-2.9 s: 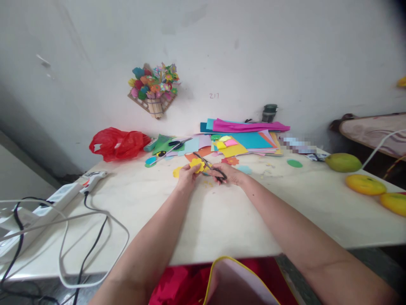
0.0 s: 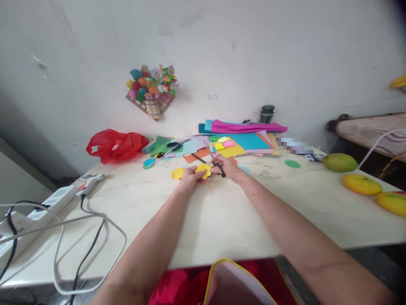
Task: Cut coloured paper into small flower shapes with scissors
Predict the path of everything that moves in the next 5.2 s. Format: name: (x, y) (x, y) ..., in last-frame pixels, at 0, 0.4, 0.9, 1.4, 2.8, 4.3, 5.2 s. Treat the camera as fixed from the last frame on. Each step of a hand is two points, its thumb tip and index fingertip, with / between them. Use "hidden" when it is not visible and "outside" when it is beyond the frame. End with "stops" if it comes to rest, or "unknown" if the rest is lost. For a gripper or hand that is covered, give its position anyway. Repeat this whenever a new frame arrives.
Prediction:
left hand: (207, 171)/(206, 173) (208, 171)/(206, 173) (204, 169)/(204, 168) (203, 170)/(203, 168) (203, 170)/(203, 169) (202, 167)/(201, 166) (200, 167)/(199, 165)
right hand: (210, 171)/(211, 164) (212, 170)/(211, 162) (211, 174)/(213, 171) (211, 179)/(216, 179) stops

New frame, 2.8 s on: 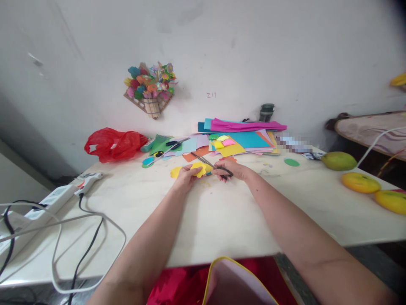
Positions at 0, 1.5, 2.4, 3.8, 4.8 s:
right hand: (211, 175)/(216, 175) (209, 174)/(216, 176) (207, 176)/(213, 176) (210, 176)/(215, 175) (211, 168)/(210, 161)

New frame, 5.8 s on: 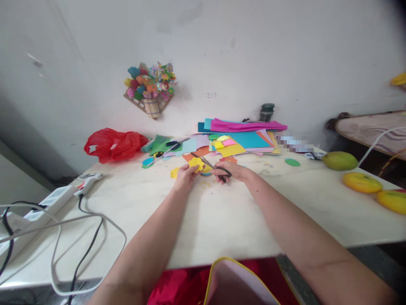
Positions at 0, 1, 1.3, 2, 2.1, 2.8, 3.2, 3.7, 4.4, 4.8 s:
black-handled scissors: (215, 168) (215, 169) (214, 169) (215, 169) (215, 169) (217, 160) (217, 158) (216, 158) (220, 155) (220, 158)
yellow paper flower: (197, 164) (197, 165) (197, 165) (197, 165) (197, 165) (201, 167) (206, 171) (203, 167) (203, 160) (206, 161)
left hand: (199, 166)/(198, 164) (199, 166)/(199, 163) (199, 166)/(198, 163) (199, 166)/(198, 163) (199, 166)/(198, 164) (203, 169)/(203, 166) (208, 173)/(208, 172) (207, 169)/(207, 167) (207, 159)/(207, 159) (209, 161)/(209, 161)
right hand: (210, 174)/(216, 176) (207, 175)/(213, 176) (207, 175)/(213, 176) (207, 176)/(212, 175) (207, 176)/(212, 175) (211, 168)/(213, 163) (211, 166)/(212, 158) (210, 167)/(212, 160) (211, 158)/(216, 159) (214, 162)/(214, 161)

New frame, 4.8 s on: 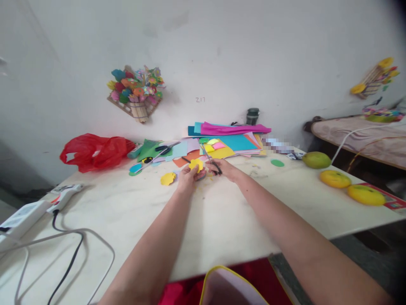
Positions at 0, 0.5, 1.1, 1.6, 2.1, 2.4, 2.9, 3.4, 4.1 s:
black-handled scissors: (211, 162) (211, 166) (214, 169) stops
right hand: (205, 166)/(205, 165) (207, 171)/(206, 168) (208, 174)/(214, 176) stops

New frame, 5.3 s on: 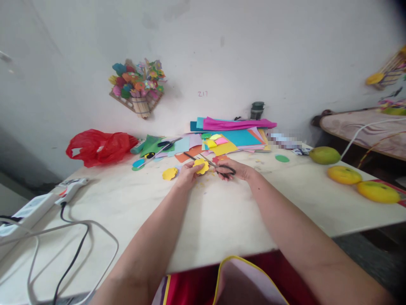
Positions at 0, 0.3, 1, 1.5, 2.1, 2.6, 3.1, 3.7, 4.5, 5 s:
black-handled scissors: (218, 166) (219, 167) (218, 168) (218, 168) (220, 163) (221, 159) (226, 153) (228, 155) (224, 156) (218, 165)
yellow paper flower: (201, 166) (200, 167) (200, 167) (200, 167) (200, 166) (201, 158) (188, 153) (168, 174) stops
left hand: (205, 165)/(204, 165) (204, 166)/(202, 164) (205, 166)/(201, 166) (204, 166)/(201, 166) (202, 164)/(201, 163) (201, 163)/(202, 160) (189, 154)/(187, 157) unknown
right hand: (215, 170)/(219, 174) (215, 172)/(219, 175) (217, 172)/(217, 174) (217, 172)/(217, 174) (216, 166)/(219, 170) (219, 164)/(220, 160) (225, 158)/(227, 155) (227, 158)/(229, 156) (224, 159)/(224, 157) (218, 169)/(219, 166)

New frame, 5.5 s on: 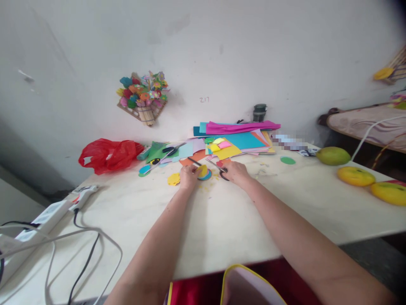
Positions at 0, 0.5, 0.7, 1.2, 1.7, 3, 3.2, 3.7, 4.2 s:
black-handled scissors: (220, 169) (221, 168) (221, 168) (227, 163) (240, 163) (250, 166) (250, 164) (244, 157) (244, 157)
left hand: (200, 170)/(199, 171) (197, 168)/(197, 164) (197, 167)/(197, 165) (196, 165)/(196, 164) (197, 162)/(196, 164) (203, 165)/(200, 163) (204, 167)/(202, 163) (206, 167)/(203, 165) (206, 166)/(203, 167)
right hand: (222, 173)/(221, 171) (224, 171)/(224, 169) (224, 171)/(225, 169) (228, 165)/(228, 163) (241, 169)/(245, 165) (249, 162)/(248, 159) (249, 161)/(248, 156) (240, 172)/(238, 171) (238, 174)/(236, 168)

